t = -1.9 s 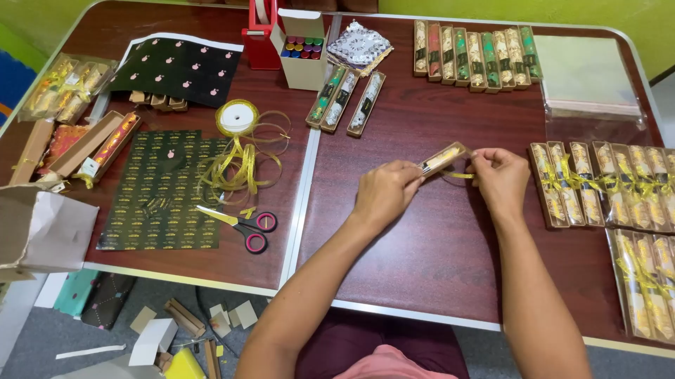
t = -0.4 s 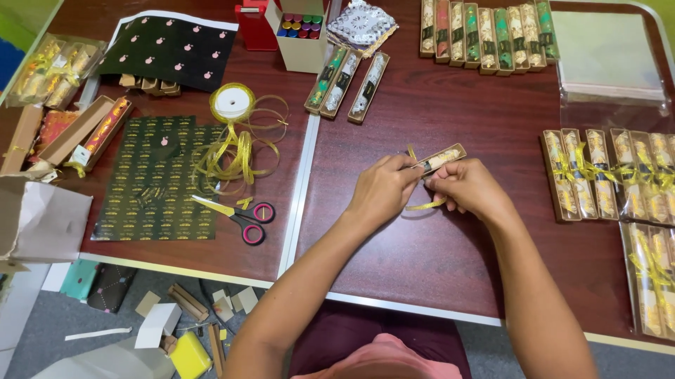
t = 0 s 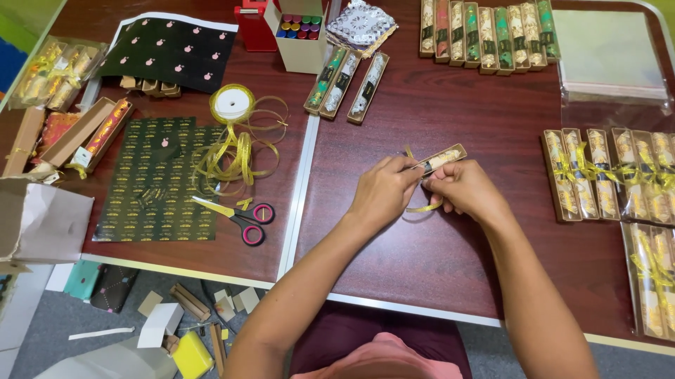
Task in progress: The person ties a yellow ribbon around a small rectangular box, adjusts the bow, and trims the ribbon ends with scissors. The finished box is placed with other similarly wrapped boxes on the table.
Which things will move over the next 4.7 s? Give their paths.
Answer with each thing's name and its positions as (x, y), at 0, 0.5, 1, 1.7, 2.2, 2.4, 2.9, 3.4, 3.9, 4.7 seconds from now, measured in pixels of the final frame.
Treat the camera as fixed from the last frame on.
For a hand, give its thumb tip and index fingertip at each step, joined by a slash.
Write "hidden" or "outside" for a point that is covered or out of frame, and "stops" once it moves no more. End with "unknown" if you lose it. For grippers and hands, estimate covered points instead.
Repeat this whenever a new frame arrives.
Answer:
short yellow ribbon piece: (424, 207) (430, 190) (430, 191) (426, 187) (435, 158) (437, 159) (431, 167) (433, 165) (433, 169) (429, 170)
left hand: (415, 180)/(421, 177) (415, 181)/(421, 175) (415, 179)/(423, 174) (419, 180)/(424, 177) (428, 185)/(432, 179) (431, 185)/(434, 179) (428, 185)/(431, 181) (426, 183)/(436, 178) (419, 178)/(435, 169) (427, 178)/(429, 148)
right hand: (429, 186)/(428, 189) (419, 152)/(416, 140) (421, 157)/(417, 149) (438, 192)/(432, 183) (434, 173)/(436, 163) (434, 171)/(437, 158) (437, 176)/(441, 167) (438, 173)/(438, 168) stops

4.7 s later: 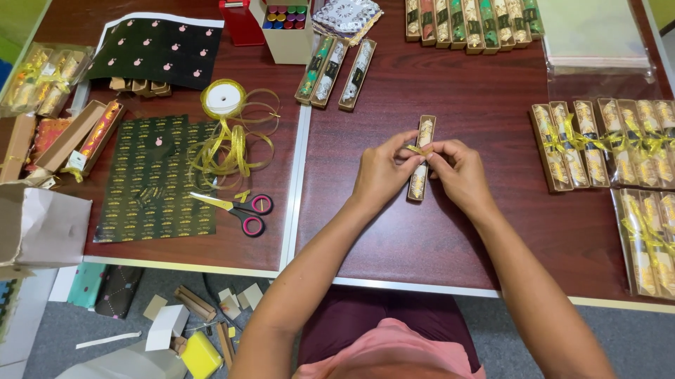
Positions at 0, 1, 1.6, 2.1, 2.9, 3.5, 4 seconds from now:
left hand: (418, 159)/(418, 129) (413, 155)/(420, 146) stops

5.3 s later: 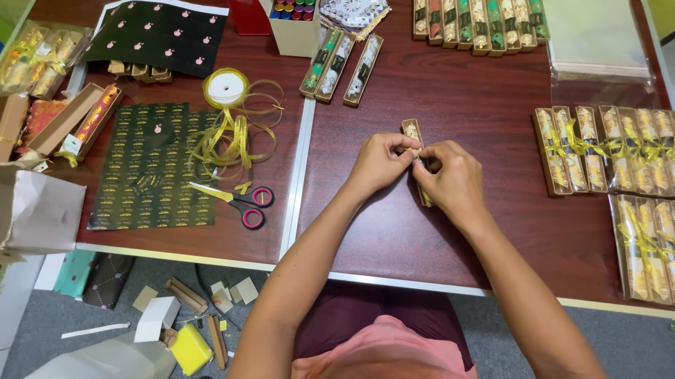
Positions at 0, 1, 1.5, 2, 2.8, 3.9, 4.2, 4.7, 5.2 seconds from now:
short yellow ribbon piece: (415, 154) (415, 159) (417, 166) (419, 170) (420, 171) (420, 166) (422, 169) (422, 169) (421, 160)
left hand: (413, 155)/(419, 145) (410, 154)/(416, 144) (407, 161)/(415, 153) (406, 167)/(420, 164) (421, 181)/(426, 165) (420, 177)/(428, 156) (419, 177)/(428, 151) (419, 177)/(430, 160) (417, 163)/(420, 146)
right hand: (417, 163)/(423, 157) (425, 166)/(425, 166) (431, 172)/(434, 173) (435, 173)/(435, 165) (430, 170)/(433, 171) (425, 169)/(428, 170) (431, 180)/(435, 178) stops

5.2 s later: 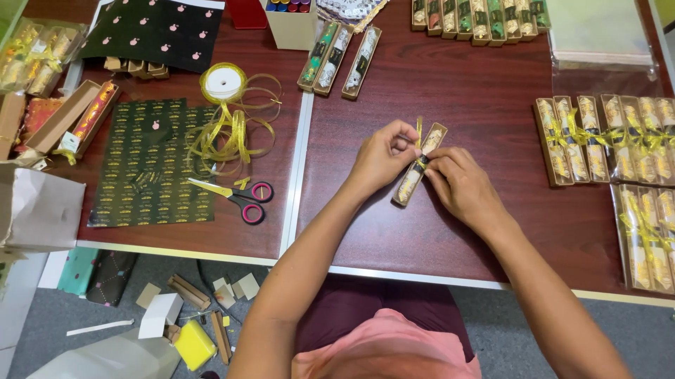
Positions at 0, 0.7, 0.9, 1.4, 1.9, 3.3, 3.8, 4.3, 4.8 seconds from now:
narrow cardboard gift box with cream roll: (420, 165) (419, 166) (419, 164) (419, 162) (420, 154) (410, 155) (414, 158) stops
left hand: (415, 156)/(418, 139) (411, 152)/(415, 150) (408, 151)/(406, 129) (416, 150)/(417, 148) (413, 147)/(412, 146) (401, 149)/(404, 147) (408, 154)/(409, 152) stops
right hand: (427, 172)/(430, 170) (426, 172)/(430, 172) (426, 173)/(431, 175) (423, 173)/(426, 173) (421, 162)/(424, 163) (401, 175)/(418, 168) (420, 154)/(417, 152) (437, 145)/(432, 138) (431, 157)/(432, 147)

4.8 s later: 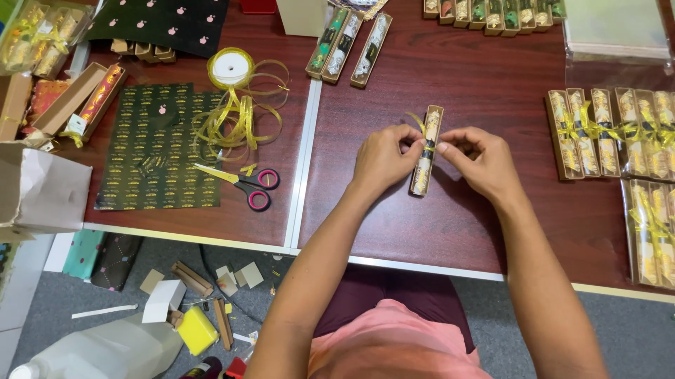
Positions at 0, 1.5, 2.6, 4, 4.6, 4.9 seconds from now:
scissors with pink and black handles: (239, 182) (239, 182) (483, 201) (414, 224) (295, 194) (298, 197)
left hand: (420, 147)/(421, 143) (425, 140)/(424, 139) (435, 158)/(432, 149) (365, 137)/(365, 133) (276, 175)/(277, 154) (364, 151)/(358, 154)
right hand: (441, 147)/(442, 137) (282, 184)/(279, 175) (491, 225)/(484, 216) (425, 256)/(424, 231) (315, 214)/(313, 201) (355, 208)/(352, 199)

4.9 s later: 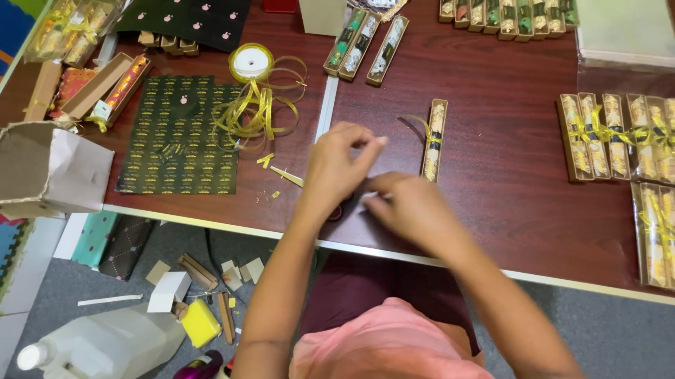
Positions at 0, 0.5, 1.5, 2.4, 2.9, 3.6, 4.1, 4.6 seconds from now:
narrow cardboard gift box with cream roll: (433, 142) (440, 135) (443, 132) (442, 133) (442, 133) (441, 136) (439, 137) (437, 140)
short yellow ribbon piece: (432, 139) (438, 135) (441, 134) (441, 137) (446, 134) (441, 126) (435, 130) (434, 130)
left hand: (382, 143)/(375, 146) (435, 153)/(431, 140) (428, 151)/(436, 138) (431, 154)/(437, 132) (432, 154)/(427, 119) (429, 156)/(428, 150) (436, 157)/(433, 154) (422, 135)/(421, 134)
right hand: (370, 200)/(367, 191) (449, 141)/(447, 137) (450, 143)/(450, 140) (447, 149)/(449, 143) (449, 148)/(452, 142) (444, 139)/(446, 135) (442, 135)/(437, 126) (440, 137)/(435, 129)

